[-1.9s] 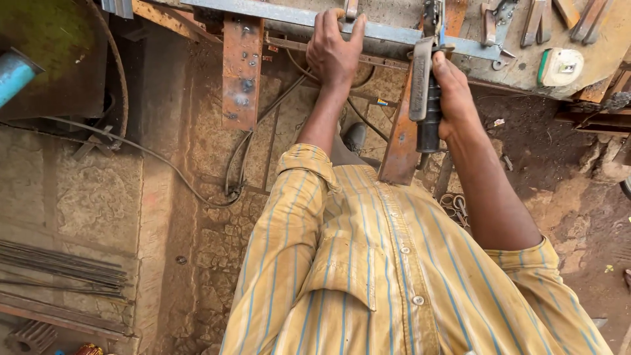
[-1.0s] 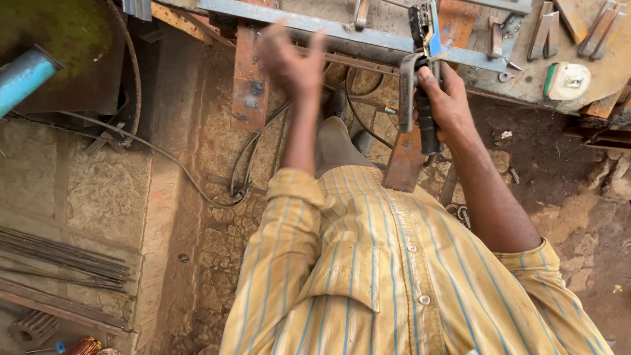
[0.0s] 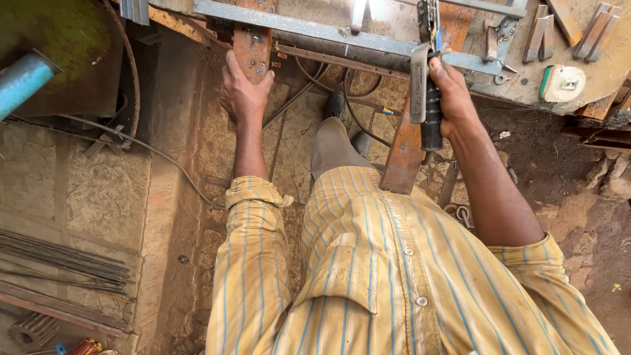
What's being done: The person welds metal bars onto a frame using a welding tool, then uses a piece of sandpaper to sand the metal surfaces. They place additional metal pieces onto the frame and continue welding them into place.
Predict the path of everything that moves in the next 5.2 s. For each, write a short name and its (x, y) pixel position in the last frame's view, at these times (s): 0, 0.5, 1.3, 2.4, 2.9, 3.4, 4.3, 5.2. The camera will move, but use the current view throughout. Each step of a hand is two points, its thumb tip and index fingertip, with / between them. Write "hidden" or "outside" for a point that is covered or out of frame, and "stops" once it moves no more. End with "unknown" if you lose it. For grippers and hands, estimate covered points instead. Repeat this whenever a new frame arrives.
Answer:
black and blue welding electrode holder: (430, 71) (428, 79) (423, 75) (422, 75) (420, 74) (420, 75) (425, 76) (613, 138)
left hand: (269, 75)/(224, 50) (295, 56)/(259, 36) (359, 26)/(343, 29) (355, 24)/(345, 28) (355, 25)/(345, 27) (359, 29)/(344, 25) (357, 27)/(345, 17) (337, 64)/(320, 71)
right hand: (433, 61)/(420, 65) (426, 75)/(426, 77) (413, 75)/(417, 77) (413, 77)/(416, 80) (409, 79)/(414, 79) (408, 79)/(414, 73) (422, 72)/(418, 69) (613, 143)/outside

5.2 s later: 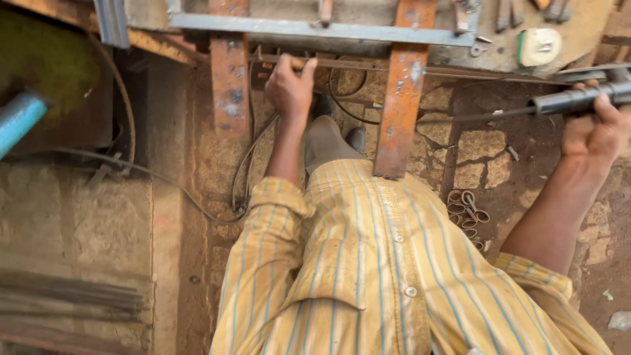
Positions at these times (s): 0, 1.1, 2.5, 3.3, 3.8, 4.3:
black and blue welding electrode holder: (596, 94) (614, 9) outside outside (616, 12) (613, 27)
left hand: (312, 61)/(297, 69) (361, 60)/(340, 72) unknown
right hand: (596, 98)/(620, 82) (538, 8)/(562, 5) outside (622, 10)/outside (580, 45)/outside (574, 51)/(628, 33)

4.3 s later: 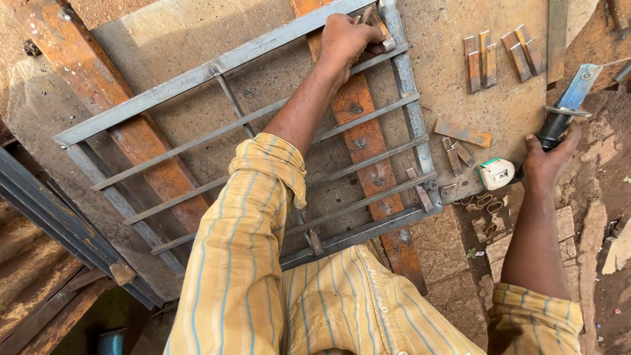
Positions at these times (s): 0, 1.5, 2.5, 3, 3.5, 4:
black and blue welding electrode holder: (560, 120) (440, 110) (437, 108) (438, 106) (583, 214) (596, 250)
left hand: (378, 37)/(377, 37) (382, 39)/(380, 39) (379, 46)/(375, 44) (382, 36)/(380, 32) (369, 38)/(366, 41) (298, 50)/(290, 51)
right hand: (532, 141)/(575, 122) (447, 123)/(460, 87) (434, 117)/(457, 82) (436, 113)/(458, 79) (602, 204)/(589, 185) (622, 247)/(598, 231)

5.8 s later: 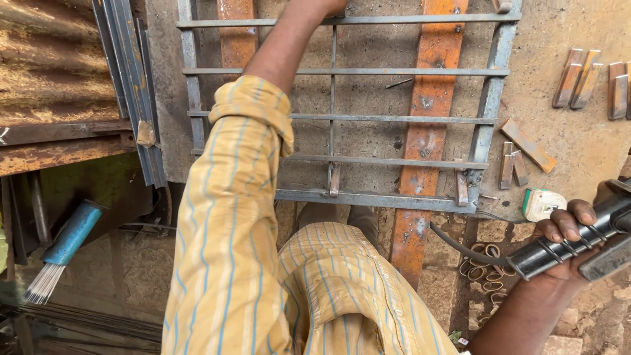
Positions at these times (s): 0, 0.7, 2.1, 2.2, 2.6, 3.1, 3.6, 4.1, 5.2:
black and blue welding electrode holder: (592, 232) (546, 131) (399, 54) (399, 54) (400, 51) (403, 51) (407, 50) (433, 56) outside
left hand: (346, 7)/(335, 7) (348, 8)/(339, 8) (348, 11)/outside (349, 15)/outside (346, 17)/outside (351, 15)/outside (347, 18)/(342, 15) (348, 29)/(343, 9) (320, 73)/(319, 56)
right hand: (620, 242)/(605, 203) (557, 147)/(535, 122) (393, 57)/(398, 33) (392, 57)/(398, 32) (390, 59)/(400, 27) (398, 53)/(403, 34) (402, 50)/(407, 34) (433, 45)/(428, 34) (601, 194)/outside

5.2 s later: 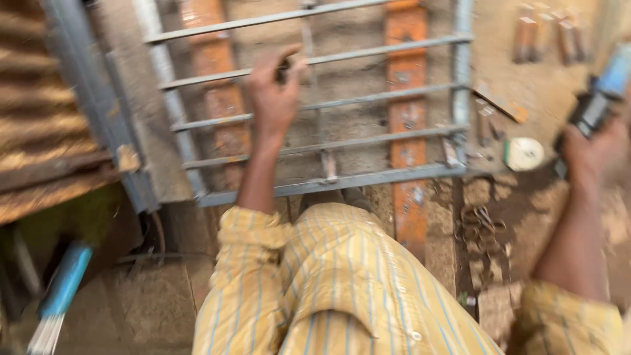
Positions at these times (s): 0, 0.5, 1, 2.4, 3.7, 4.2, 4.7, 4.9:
black and blue welding electrode holder: (595, 106) (567, 95) stops
small rusty bent metal piece: (286, 67) (287, 93) (314, 100) (420, 50) (382, 36) stops
rusty U-shaped metal strip: (524, 35) (524, 35) (524, 35) (444, 48) (443, 30) (433, 35) (435, 29) (433, 28)
yellowish rusty U-shaped metal strip: (539, 35) (539, 35) (539, 35) (469, 68) hidden hidden (574, 197) (562, 238)
left hand: (299, 67)/(295, 51) (305, 87)/(303, 72) (331, 96)/(331, 84) (441, 57)/(431, 55) (445, 30)/(440, 39) (443, 29)/(439, 37) (445, 27)/(439, 33) (443, 25)/(436, 32)
right hand: (568, 137)/(593, 124) (534, 113)/(600, 79) (512, 70)/(562, 46) (449, 78)/(457, 65) (454, 43)/(468, 36) (490, 53)/(501, 44) (564, 191)/(571, 189) (548, 230)/(554, 229)

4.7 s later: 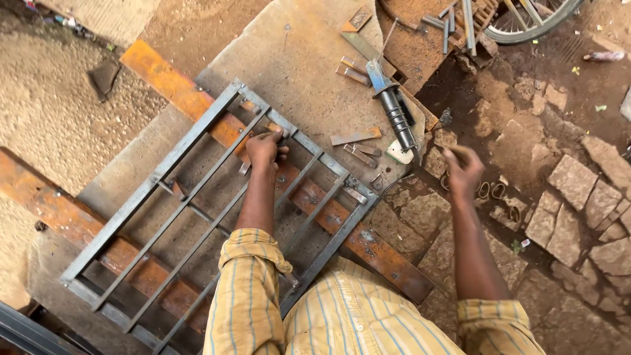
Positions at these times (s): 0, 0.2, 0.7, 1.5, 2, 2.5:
yellowish rusty U-shaped metal strip: (452, 154) (482, 178) (475, 181) (456, 171) (450, 171) (477, 186)
right hand: (445, 153)/(449, 148) (472, 178)/(474, 174) (464, 182)/(467, 176) (445, 174)/(449, 168) (440, 175)/(442, 168) (467, 192)/(468, 186)

